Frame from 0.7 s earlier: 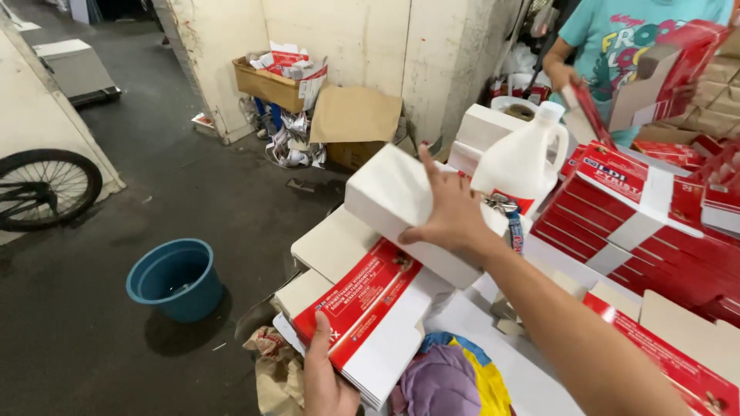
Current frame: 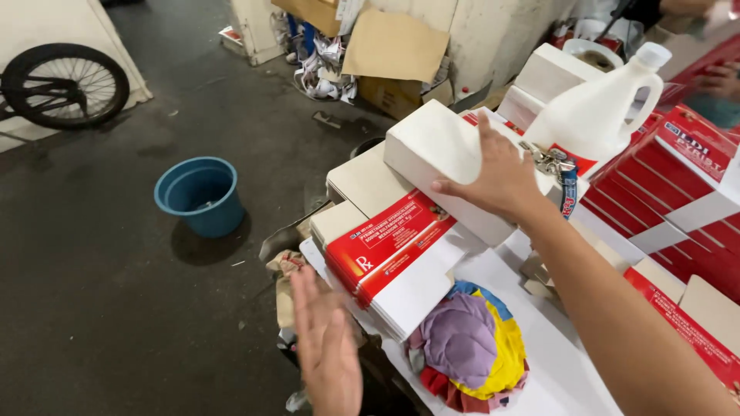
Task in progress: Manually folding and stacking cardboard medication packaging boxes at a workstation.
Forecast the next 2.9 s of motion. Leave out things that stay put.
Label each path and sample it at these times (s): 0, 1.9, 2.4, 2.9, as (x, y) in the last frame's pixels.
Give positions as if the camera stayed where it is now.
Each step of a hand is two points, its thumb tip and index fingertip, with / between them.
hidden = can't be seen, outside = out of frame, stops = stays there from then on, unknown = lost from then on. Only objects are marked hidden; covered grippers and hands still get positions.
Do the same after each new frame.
white rectangular box: (449, 168) (727, 293) hidden hidden
left hand: (336, 307)/(294, 274) outside outside outside

